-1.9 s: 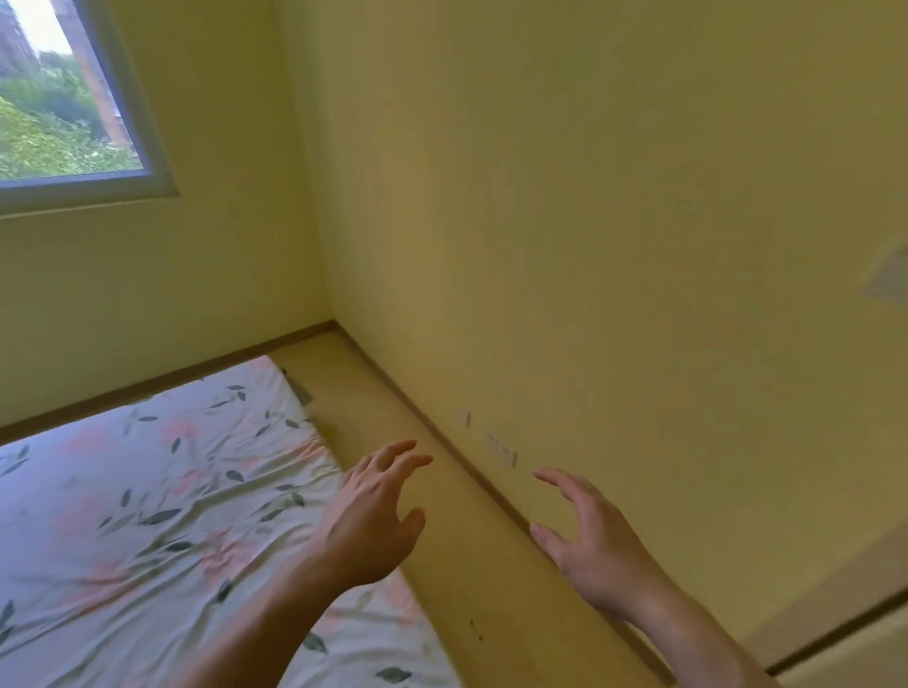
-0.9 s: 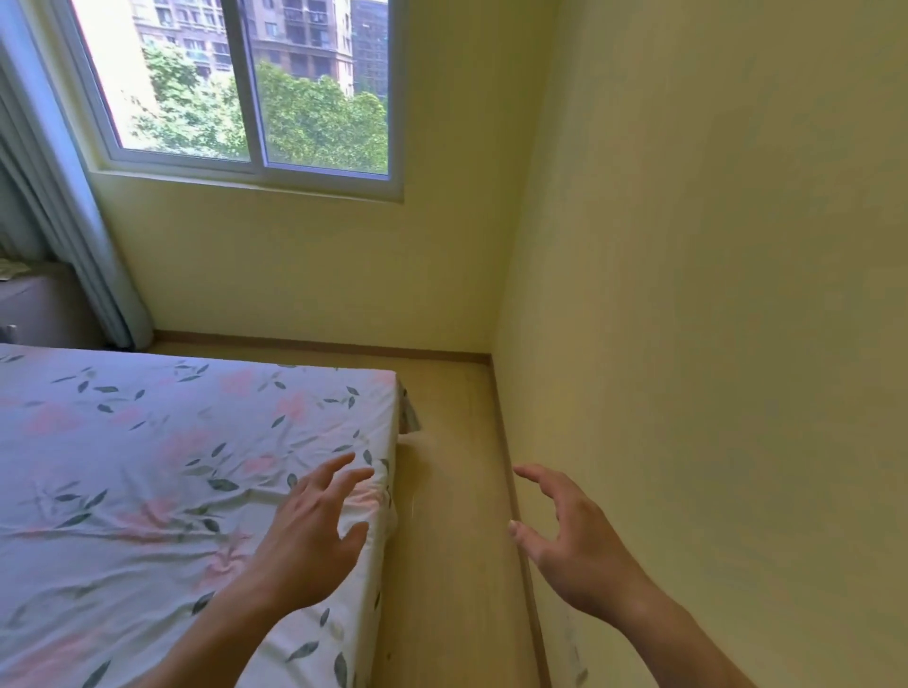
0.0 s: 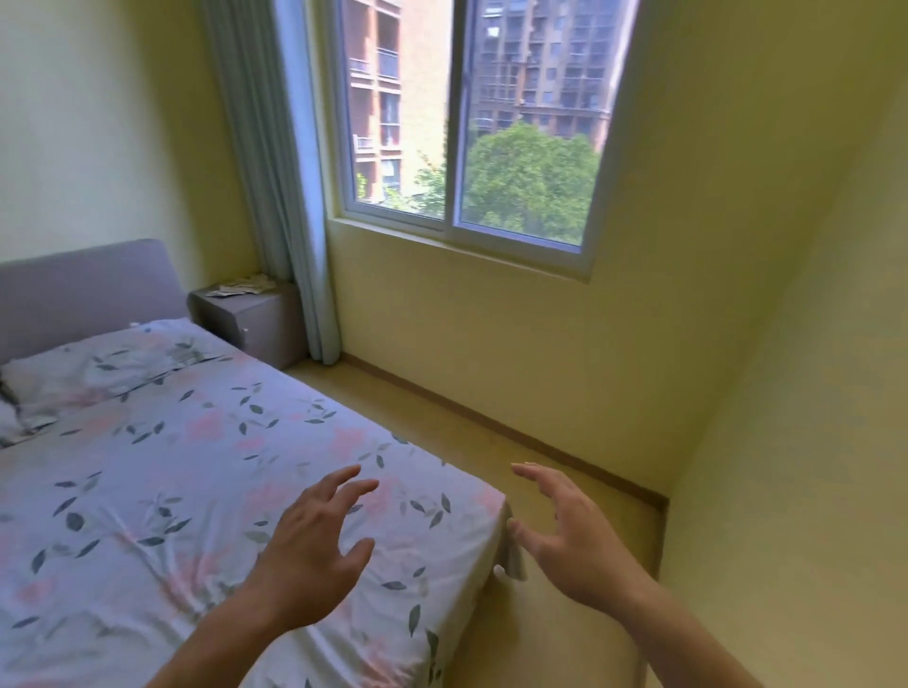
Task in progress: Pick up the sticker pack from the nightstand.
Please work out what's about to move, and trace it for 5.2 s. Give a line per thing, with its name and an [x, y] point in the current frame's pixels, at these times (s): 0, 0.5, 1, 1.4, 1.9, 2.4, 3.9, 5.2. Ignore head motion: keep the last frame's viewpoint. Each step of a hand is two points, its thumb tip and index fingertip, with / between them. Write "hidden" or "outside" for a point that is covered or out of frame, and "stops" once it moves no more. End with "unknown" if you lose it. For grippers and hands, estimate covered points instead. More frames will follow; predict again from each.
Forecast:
bunch of yellow and white sticker packs: hidden hidden hidden hidden hidden hidden [239, 218] [225, 276]
bunch of beige sticker packs: hidden hidden hidden hidden hidden hidden [246, 213] [231, 268]
left hand: [374, 535]/[377, 477] [431, 388]/[425, 359] [527, 316]/[523, 296] [514, 289]/[505, 273] [441, 264]/[429, 252] [386, 236]/[376, 225] [244, 230]/[237, 227] [230, 286]/[221, 287]
right hand: [510, 520]/[512, 459] [526, 369]/[523, 339] [585, 313]/[582, 294] [558, 274]/[550, 258] [479, 242]/[470, 229] [413, 227]/[404, 218] [271, 224]/[265, 220] [239, 281]/[240, 277]

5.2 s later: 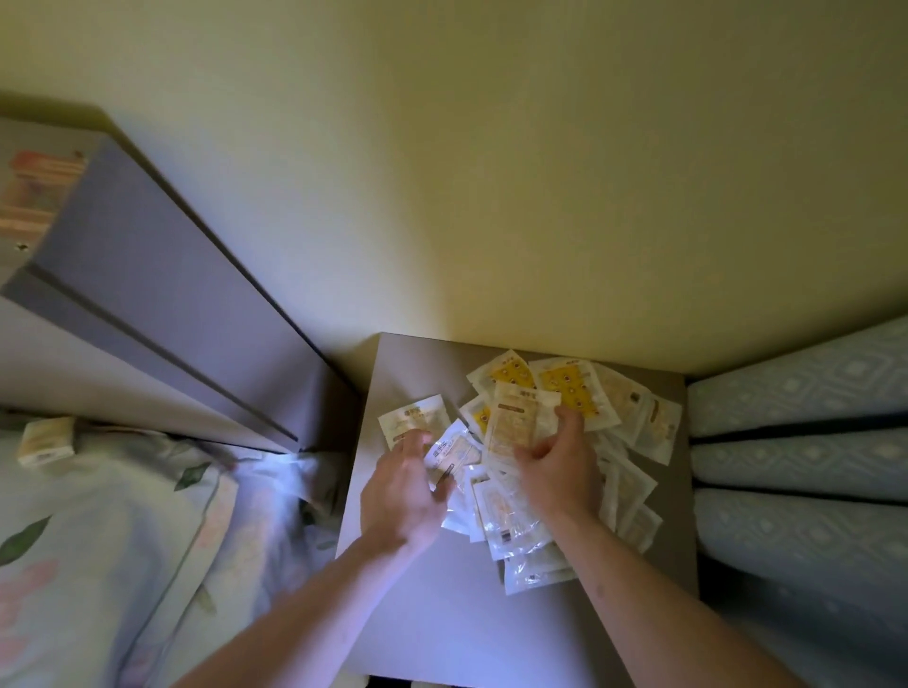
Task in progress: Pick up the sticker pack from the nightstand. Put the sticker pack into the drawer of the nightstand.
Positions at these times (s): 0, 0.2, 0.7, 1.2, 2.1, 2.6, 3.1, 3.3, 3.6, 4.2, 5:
bunch of yellow and white sticker packs: [454, 454] [459, 459] [412, 512] [445, 495] [396, 602] outside hidden hidden hidden hidden hidden
bunch of beige sticker packs: [519, 423] [522, 423] [563, 476] [549, 518] [587, 607] outside hidden hidden hidden hidden hidden
left hand: [453, 473]/[432, 435] [444, 467]/[437, 471] [384, 475]/[377, 490] [432, 465]/[428, 450] [366, 576]/[358, 551] [350, 648]/[341, 604] outside unknown
right hand: [519, 447]/[555, 414] [506, 437]/[572, 405] [562, 493]/[562, 481] [528, 531]/[570, 501] [566, 617]/[577, 600] outside outside unknown

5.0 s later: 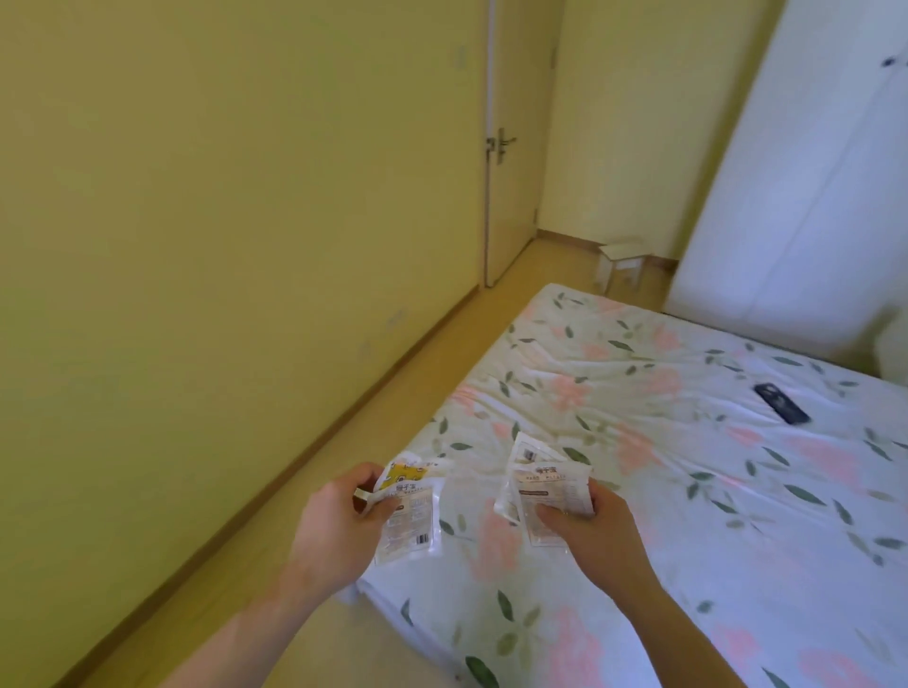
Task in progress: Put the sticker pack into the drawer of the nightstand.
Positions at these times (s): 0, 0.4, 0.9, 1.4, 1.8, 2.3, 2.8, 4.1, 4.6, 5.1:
bunch of yellow and white sticker packs: [409, 508] [275, 397] [220, 327] [305, 256] [389, 203] [474, 165] [553, 155] [626, 127] [710, 138] [790, 156]
bunch of beige sticker packs: [545, 491] [374, 376] [308, 327] [373, 275] [444, 219] [517, 187] [585, 179] [643, 150] [718, 155] [802, 166]
left hand: [391, 495]/[396, 494] [259, 392]/[261, 389] [217, 319]/[219, 316] [302, 249]/[305, 247] [388, 198]/[391, 196] [477, 159]/[480, 157] [556, 149]/[560, 148] [629, 123]/[633, 120] [715, 133]/[719, 131] [796, 151]/[794, 152]
right hand: [542, 507]/[544, 476] [378, 387]/[368, 368] [303, 335]/[308, 324] [371, 278]/[376, 271] [441, 222]/[446, 216] [513, 190]/[516, 187] [580, 182]/[583, 180] [641, 150]/[645, 151] [716, 154]/[720, 155] [800, 166]/[805, 166]

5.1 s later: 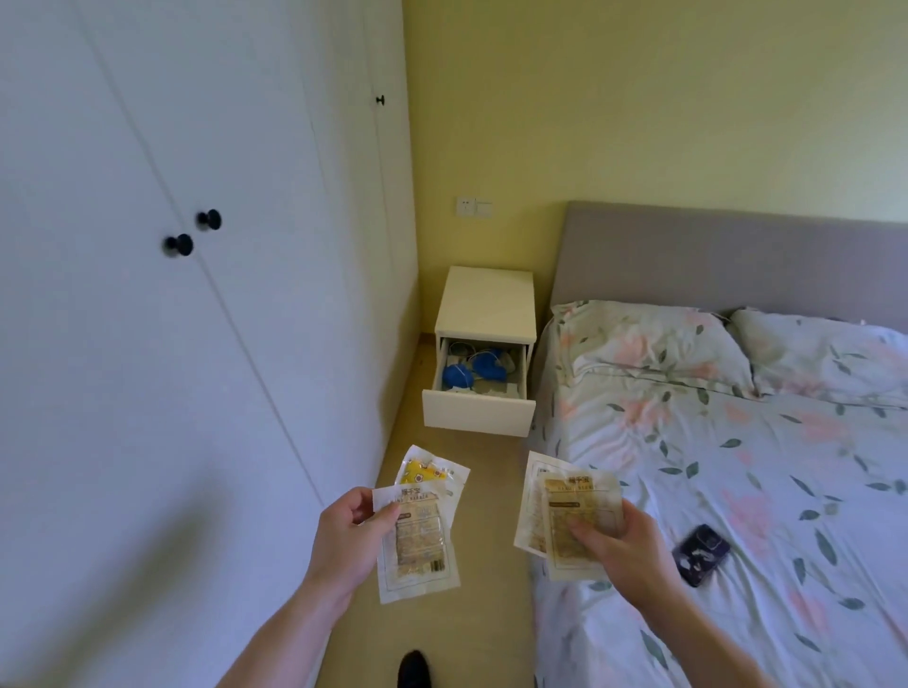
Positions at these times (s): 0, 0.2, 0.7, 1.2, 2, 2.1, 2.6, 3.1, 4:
bunch of yellow and white sticker packs: [421, 525] [422, 447] [448, 359] [454, 333] [458, 364] [459, 372] [462, 387] [461, 375] [463, 388]
bunch of beige sticker packs: [570, 516] [549, 434] [546, 345] [533, 298] [504, 322] [503, 327] [498, 361] [498, 363] [498, 374]
left hand: [394, 506]/[397, 511] [403, 427]/[401, 434] [438, 338]/[435, 342] [445, 318]/[443, 321] [451, 356]/[451, 358] [453, 363]/[452, 365] [456, 389]/[450, 380] [454, 373]/[451, 368] [454, 387]/[460, 375]
right hand: [572, 520]/[575, 510] [554, 444]/[559, 440] [551, 361]/[554, 361] [536, 316]/[537, 313] [511, 341]/[513, 342] [512, 346]/[513, 345] [506, 373]/[506, 374] [516, 381]/[509, 383] [508, 391]/[513, 386]

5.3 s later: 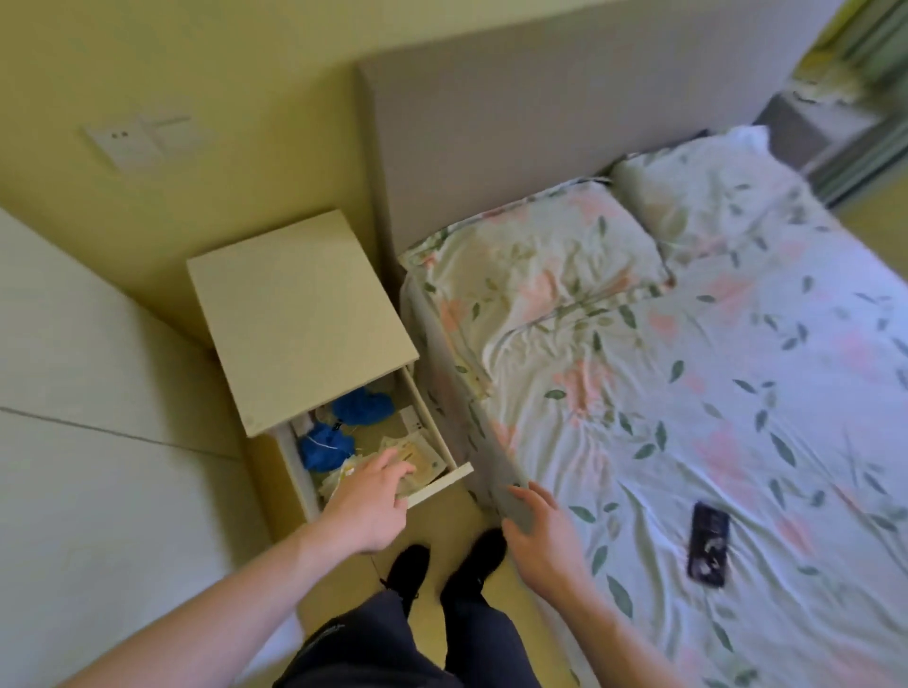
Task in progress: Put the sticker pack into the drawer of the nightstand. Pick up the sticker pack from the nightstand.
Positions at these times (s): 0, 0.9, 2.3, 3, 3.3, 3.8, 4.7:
left hand: [405, 493]/[419, 460] outside unknown
right hand: [508, 521]/[509, 486] outside unknown

